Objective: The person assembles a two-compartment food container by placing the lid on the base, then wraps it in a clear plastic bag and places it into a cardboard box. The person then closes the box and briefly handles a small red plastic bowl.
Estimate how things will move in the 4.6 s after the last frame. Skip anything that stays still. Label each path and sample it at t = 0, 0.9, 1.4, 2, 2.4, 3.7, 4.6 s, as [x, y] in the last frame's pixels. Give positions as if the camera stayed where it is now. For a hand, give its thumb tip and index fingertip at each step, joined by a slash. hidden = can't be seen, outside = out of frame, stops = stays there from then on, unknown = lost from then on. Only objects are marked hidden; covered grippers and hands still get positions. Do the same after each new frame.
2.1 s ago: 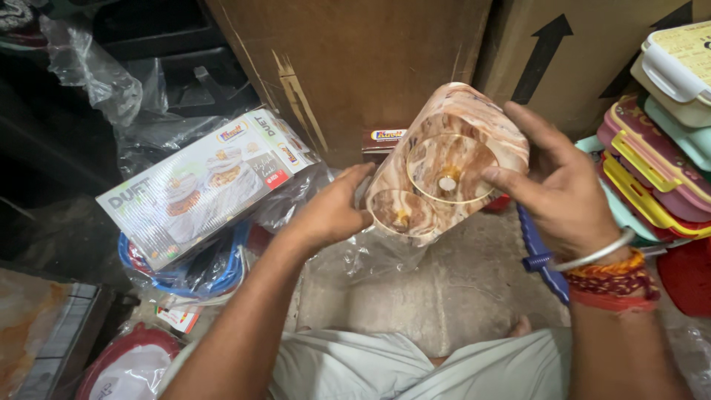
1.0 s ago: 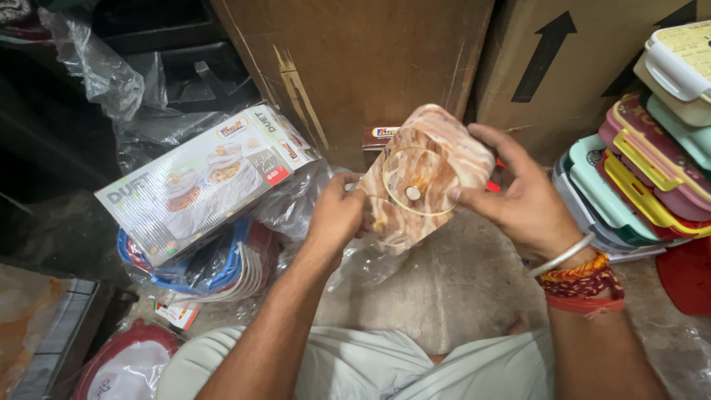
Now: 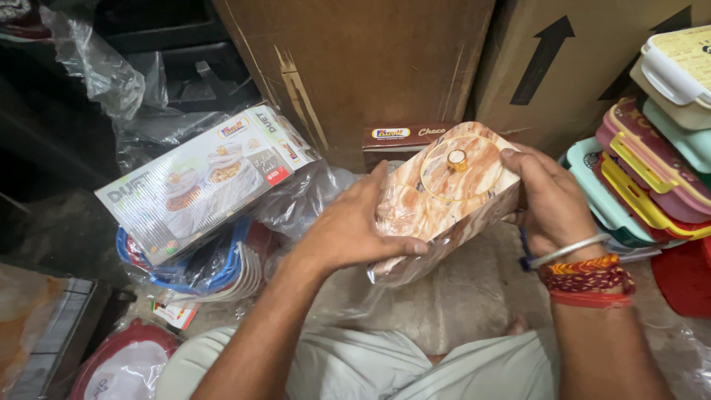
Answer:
marble-patterned two-compartment food container: [444, 200] [408, 216] [407, 208] [407, 196] [398, 182] [409, 196] [397, 204]
clear plastic wrapping bag: [394, 256] [380, 260] [380, 254] [385, 253] [399, 259] [409, 226] [396, 188]
left hand: [425, 253]/[376, 162] [401, 196]/[404, 179] [401, 185]/[400, 171] [395, 200]/[388, 169] [366, 184]/[367, 156] [388, 179]/[383, 152] [320, 143]/[340, 148]
right hand: [512, 156]/[496, 148] [473, 172]/[462, 152] [454, 191]/[455, 150] [473, 170]/[469, 133] [403, 220]/[405, 169] [435, 175]/[426, 156] [426, 232]/[441, 133]

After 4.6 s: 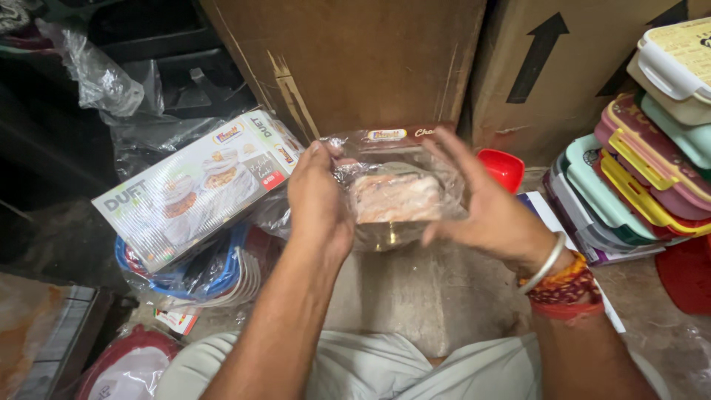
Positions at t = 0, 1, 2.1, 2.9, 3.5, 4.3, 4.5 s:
marble-patterned two-compartment food container: [397, 206] [406, 220] [386, 227] [392, 229] [398, 222] stops
clear plastic wrapping bag: [394, 189] [405, 205] [386, 210] [393, 207] [398, 218] stops
left hand: [319, 145]/[339, 150] [382, 186]/[378, 186] [368, 189]/[357, 178] [382, 208]/[383, 181] [416, 227]/[387, 193] [410, 234]/[391, 190] [411, 235]/[395, 190]
right hand: [426, 233]/[439, 133] [421, 188]/[422, 180] [400, 230]/[404, 206] [395, 229]/[391, 193] [413, 234]/[404, 180] [397, 242]/[403, 188] [395, 241]/[405, 187]

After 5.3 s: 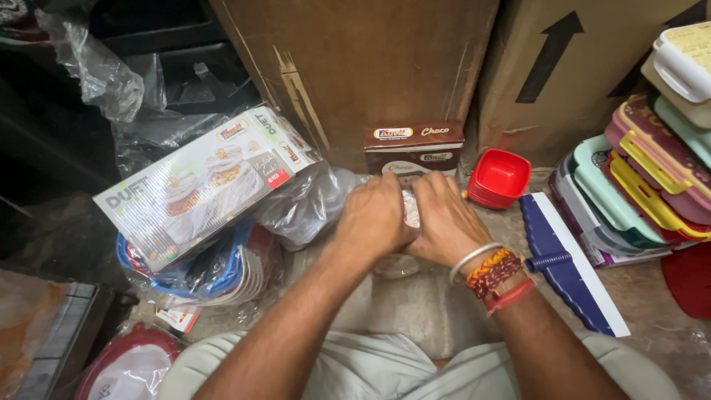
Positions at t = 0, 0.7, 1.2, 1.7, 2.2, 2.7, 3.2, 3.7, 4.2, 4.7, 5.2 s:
marble-patterned two-compartment food container: [408, 220] [406, 220] [403, 219] [408, 218] [393, 230] [402, 226] [411, 220] [409, 204] [433, 184] [429, 185] [448, 164]
clear plastic wrapping bag: [408, 218] [406, 218] [403, 217] [408, 216] [393, 228] [402, 224] [411, 220] [409, 204] [433, 184] [429, 185] [451, 163]
white Duet cardboard box: [203, 186] [203, 186] [203, 186] [203, 186] [203, 186] [203, 186] [203, 186] [203, 186] [202, 187] [196, 185] [259, 87]
left hand: [409, 223]/[392, 188] [399, 238]/[388, 212] [407, 229]/[386, 185] [416, 231]/[403, 191] [393, 203]/[398, 206] [404, 183]/[393, 185] [342, 193]/[344, 192] [322, 200]/[343, 196] [326, 164]/[307, 144] [299, 157]/[288, 141] [188, 66]/[192, 53]
right hand: [401, 238]/[414, 191] [395, 250]/[407, 188] [399, 242]/[406, 180] [409, 231]/[416, 169] [391, 255]/[407, 186] [392, 249]/[410, 192] [415, 204]/[440, 172] [470, 167]/[457, 172] [503, 154]/[491, 149] [498, 156]/[486, 152] [506, 145]/[516, 128]

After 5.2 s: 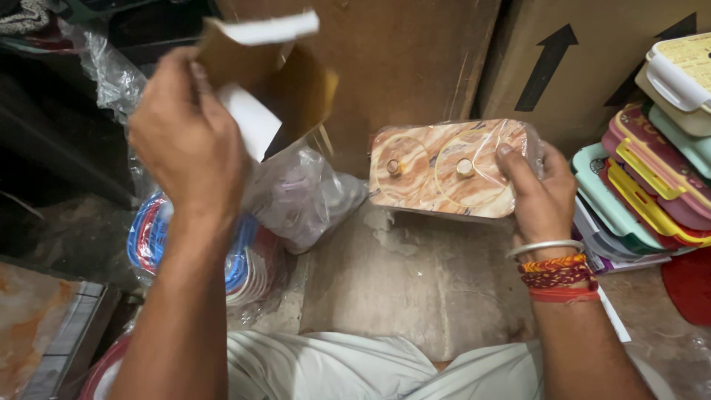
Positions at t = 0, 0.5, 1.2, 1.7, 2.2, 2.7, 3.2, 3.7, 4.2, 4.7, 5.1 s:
marble-patterned two-compartment food container: [450, 170] [482, 166] [510, 138] [441, 118] [396, 143] [400, 167] [390, 204] [388, 222] [401, 222] stops
clear plastic wrapping bag: [453, 170] [487, 166] [514, 138] [446, 114] [398, 140] [403, 165] [390, 201] [387, 221] [404, 219] [404, 219] hidden
white Duet cardboard box: [267, 94] [370, 217] [372, 228] [381, 230] [392, 238] [418, 245] [405, 238] [407, 234] [407, 233] [402, 232] [405, 226]
left hand: [200, 74]/[204, 61] [325, 156]/[339, 155] [358, 192]/[331, 174] [328, 173]/[339, 157] [325, 182]/[349, 159] [375, 207]/[384, 167] [359, 189]/[371, 164] [348, 177]/[371, 167] [348, 184]/[373, 168] [393, 208]/[357, 160] [385, 204]/[372, 178]
right hand: [507, 152]/[518, 136] [513, 149]/[540, 130] [568, 145]/[609, 115] [506, 134]/[557, 46] [436, 157]/[409, 51] [401, 151]/[359, 86] [401, 213]/[379, 165] [368, 267]/[383, 194] [420, 229]/[472, 163] [390, 249]/[421, 197] [393, 244]/[448, 198]

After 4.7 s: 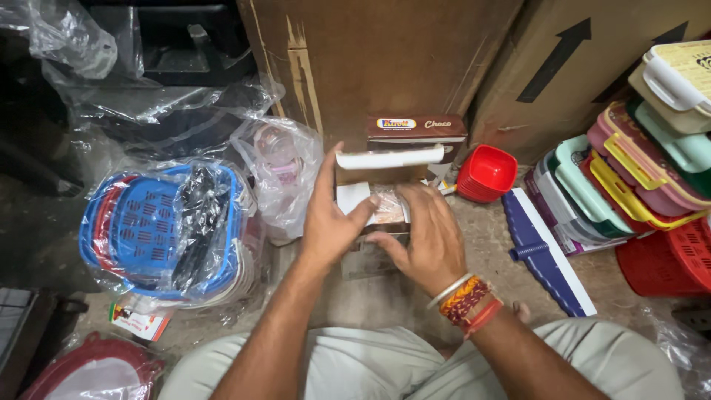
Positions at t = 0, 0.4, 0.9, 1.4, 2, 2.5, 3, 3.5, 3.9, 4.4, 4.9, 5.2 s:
left hand: [373, 195]/[336, 144] [368, 191]/[353, 164] [366, 220]/[368, 189] [353, 194]/[341, 164] [356, 199]/[348, 176] [351, 199]/[343, 176] [356, 197]/[345, 168] [380, 213]/[342, 176] [356, 197]/[350, 180] [359, 194]/[346, 163] [384, 241]/[362, 174] [381, 248]/[360, 171]
right hand: [370, 237]/[403, 185] [371, 232]/[428, 186] [399, 221]/[403, 188] [387, 235]/[395, 199] [379, 239]/[409, 169] [374, 235]/[366, 191] [396, 241]/[398, 164] [398, 245]/[399, 175] [385, 237]/[374, 196] [401, 245]/[421, 167] [397, 235]/[407, 164] [392, 243]/[397, 168]

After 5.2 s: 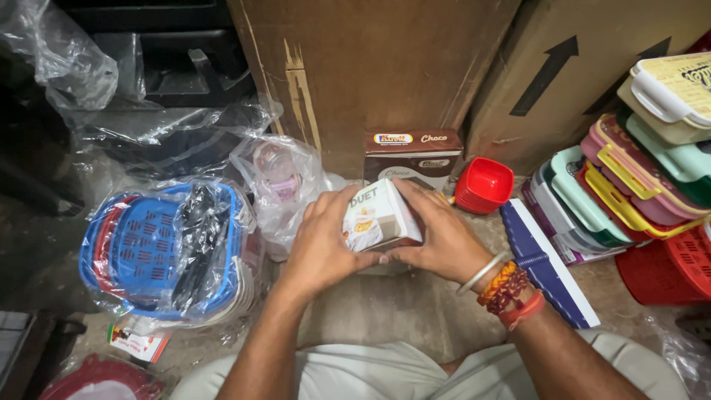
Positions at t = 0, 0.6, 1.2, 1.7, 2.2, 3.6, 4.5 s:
white Duet cardboard box: [379, 222] [418, 160] [417, 125] stops
left hand: [382, 261]/[358, 185] [367, 190]/[328, 129] [362, 147]/[314, 110] [358, 159]/[303, 118] [381, 184]/[330, 156] [371, 164]/[325, 157] [381, 236]/[384, 240]
right hand: [393, 256]/[395, 181] [472, 172]/[502, 122] [466, 139]/[508, 83] [466, 153]/[527, 92] [452, 160]/[486, 133] [441, 171]/[478, 149] [488, 217]/[480, 215]

